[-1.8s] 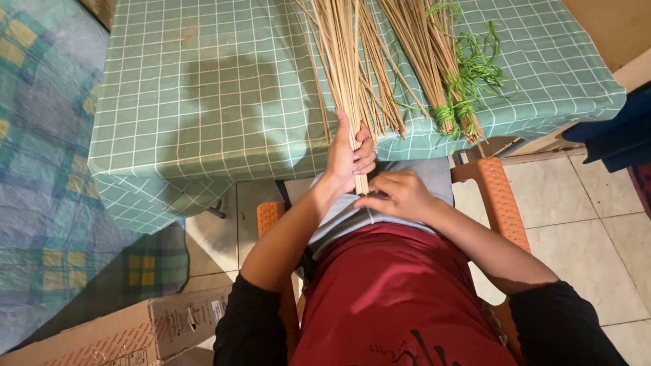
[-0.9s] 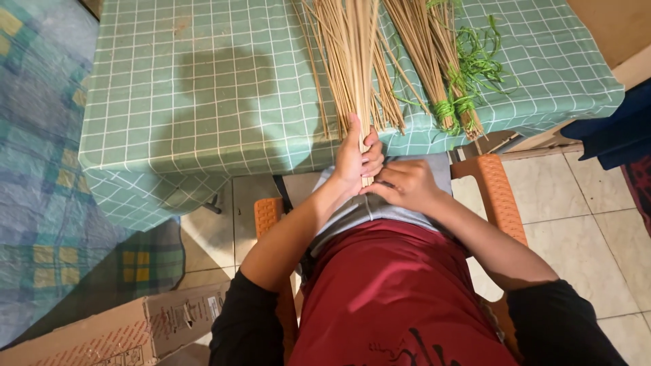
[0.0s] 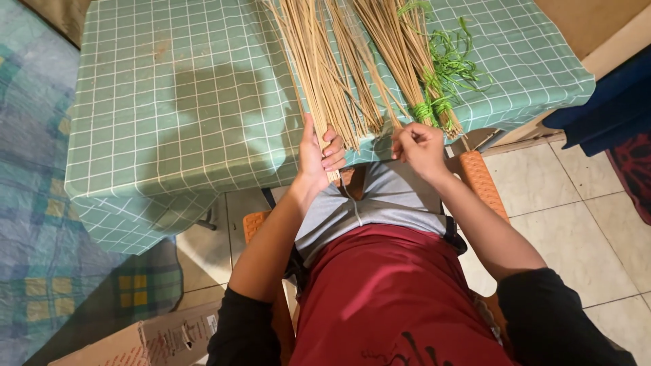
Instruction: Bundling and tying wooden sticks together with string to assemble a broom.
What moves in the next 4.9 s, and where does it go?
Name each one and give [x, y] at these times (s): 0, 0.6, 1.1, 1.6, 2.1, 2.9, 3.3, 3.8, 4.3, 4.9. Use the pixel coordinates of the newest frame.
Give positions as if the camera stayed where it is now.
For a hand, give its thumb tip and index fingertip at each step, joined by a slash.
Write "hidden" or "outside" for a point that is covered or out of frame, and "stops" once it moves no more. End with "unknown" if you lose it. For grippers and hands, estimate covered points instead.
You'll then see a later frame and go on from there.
large untied bundle of wooden sticks: [311, 71] [312, 79] [316, 80] [317, 82] [323, 87] [327, 80] [311, 75] [313, 75] [296, 77] [329, 81]
thin wooden stick: [370, 66] [341, 97] [334, 111] hidden hidden hidden hidden hidden hidden hidden
thin wooden stick: [378, 71] [378, 71] [378, 71] [378, 71] [378, 71] [378, 71] [378, 71] [385, 63] [304, 101] hidden
left hand: [303, 112]/[325, 139] [345, 121]/[347, 128] [345, 122]/[347, 142] [336, 117]/[334, 151] [355, 127]/[338, 157] [321, 120]/[346, 156] [306, 113]/[330, 148] [308, 114]/[331, 147] [330, 114]/[332, 137] [323, 118]/[345, 155]
right hand: [400, 133]/[396, 140] [362, 176]/[367, 186] [352, 187]/[359, 197] [347, 202]/[357, 197] [347, 197]/[357, 188] [350, 199]/[363, 192] [392, 129]/[402, 124] [411, 119]/[414, 125] [345, 205]/[345, 202] [348, 195]/[371, 196]

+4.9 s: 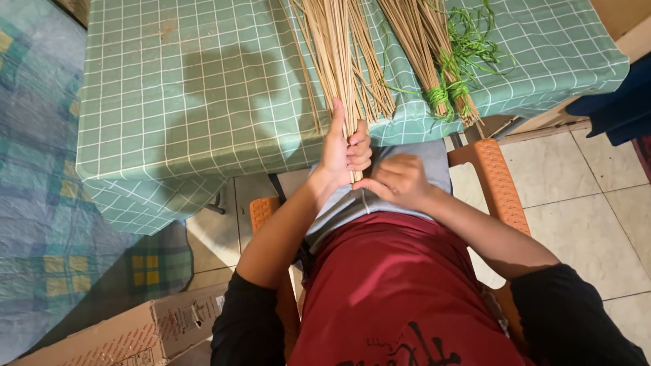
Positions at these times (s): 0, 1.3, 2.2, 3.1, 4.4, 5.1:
large untied bundle of wooden sticks: [339, 63] [316, 66] [314, 57] [313, 45] [327, 55] [474, 75]
thin wooden stick: hidden [362, 61] [385, 73] [336, 75] hidden hidden
left hand: [331, 103]/[354, 142] [306, 96]/[333, 131] [314, 100]/[341, 128] [360, 115]/[356, 131] [365, 112]/[350, 146] [424, 182]/[408, 195]
right hand: [356, 183]/[380, 185] [407, 119]/[400, 128] [414, 140]/[418, 160] [366, 183]/[370, 189] [356, 186]/[372, 173] [432, 109]/[416, 115]

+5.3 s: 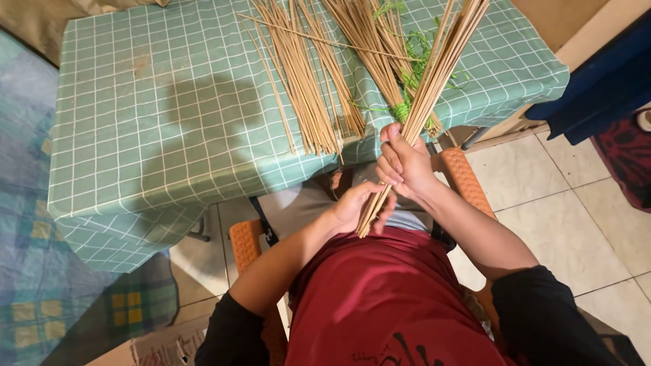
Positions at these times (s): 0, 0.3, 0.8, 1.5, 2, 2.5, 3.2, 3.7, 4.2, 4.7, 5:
large untied bundle of wooden sticks: [429, 94] [439, 93] [411, 88] [283, 78] [284, 79] [280, 79] [276, 77] [280, 65] [279, 68] [296, 80] [299, 67]
thin wooden stick: hidden hidden hidden hidden hidden [338, 90] [324, 122] [311, 140] [299, 114] hidden hidden
left hand: [385, 185]/[395, 205] [387, 185]/[385, 205] [368, 159]/[369, 186] [288, 120]/[310, 142] [288, 121]/[310, 141] [286, 121]/[308, 142] [305, 120]/[319, 134] [318, 129]/[323, 156] [294, 123]/[318, 144] [300, 129]/[328, 155] [300, 126]/[326, 154]
right hand: [394, 124]/[380, 134] [400, 123]/[389, 131] [408, 118]/[384, 120] [348, 157]/[348, 166] [346, 157]/[346, 166] [366, 162]/[367, 169] [363, 215]/[377, 215] [339, 248]/[355, 247] [336, 217]/[351, 219] [334, 204]/[345, 197] [352, 177]/[361, 186]

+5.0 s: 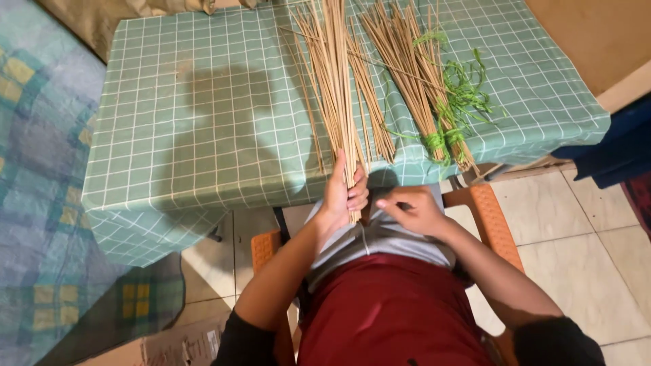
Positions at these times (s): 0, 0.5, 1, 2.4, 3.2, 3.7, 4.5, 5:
large untied bundle of wooden sticks: [342, 97] [304, 44] [304, 25] [334, 38] [324, 58] [342, 46] [401, 49] [340, 47]
thin wooden stick: [382, 65] [382, 65] [382, 65] [382, 65] [360, 48] [346, 52] hidden hidden
left hand: [335, 151]/[357, 179] [317, 131]/[335, 161] [306, 112]/[320, 140] [327, 93]/[345, 120] [350, 102]/[350, 116] [347, 107]/[366, 121] [384, 137]/[381, 144] [336, 101]/[345, 126]
right hand: [380, 204]/[387, 214] [412, 182]/[412, 182] [374, 206]/[375, 209] [424, 79]/[423, 57] [381, 102]/[373, 91] [354, 118]/[355, 114] [377, 80]/[383, 59] [383, 120]/[382, 125]

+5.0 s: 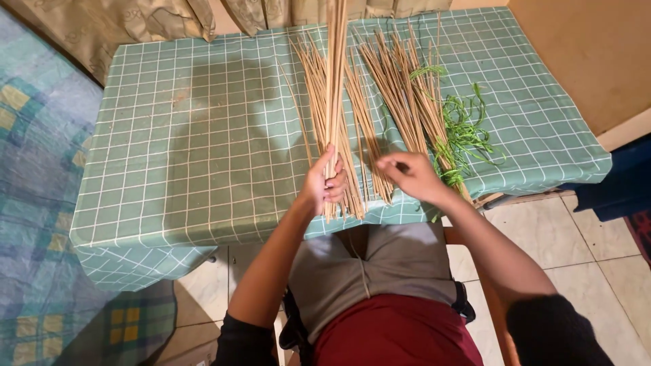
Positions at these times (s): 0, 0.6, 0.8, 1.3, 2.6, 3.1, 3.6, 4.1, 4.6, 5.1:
large untied bundle of wooden sticks: [335, 91] [324, 93] [322, 93] [321, 92] [322, 106] [307, 107] [305, 105] [301, 103] [294, 104] [305, 111]
thin wooden stick: hidden hidden hidden hidden hidden hidden hidden hidden [346, 128] [332, 138]
left hand: [330, 146]/[339, 171] [323, 145]/[335, 172] [323, 145]/[334, 171] [324, 145]/[335, 171] [349, 155]/[349, 173] [340, 148]/[337, 173] [343, 155]/[339, 176] [339, 154]/[335, 173] [330, 153]/[352, 171] [330, 150]/[343, 168]
right hand: [379, 167]/[377, 172] [383, 193]/[391, 191] [386, 188]/[393, 189] [381, 198]/[389, 198] unknown

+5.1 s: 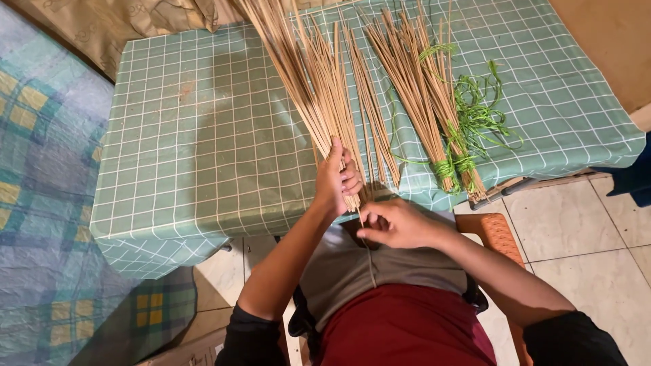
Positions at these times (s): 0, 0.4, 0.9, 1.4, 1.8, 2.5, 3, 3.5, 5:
large untied bundle of wooden sticks: [304, 100] [330, 106] [315, 106] [313, 105] [315, 105] [319, 105] [324, 108] [329, 110] [320, 108]
thin wooden stick: hidden hidden hidden hidden [371, 105] [365, 120] [337, 125] hidden hidden
left hand: [331, 140]/[345, 158] [367, 157]/[353, 180] [354, 150]/[345, 171] [353, 150]/[345, 170] [355, 150]/[346, 170] [349, 147]/[375, 164] [318, 146]/[356, 162] [358, 149]/[354, 181] [355, 148]/[353, 171]
right hand: [362, 230]/[365, 223] [371, 216]/[379, 204] [401, 195]/[393, 190] [393, 194]/[395, 192] [395, 181]/[398, 177] [388, 205]/[392, 208] [360, 220]/[365, 227] [364, 215]/[362, 211] [421, 156]/[417, 162]

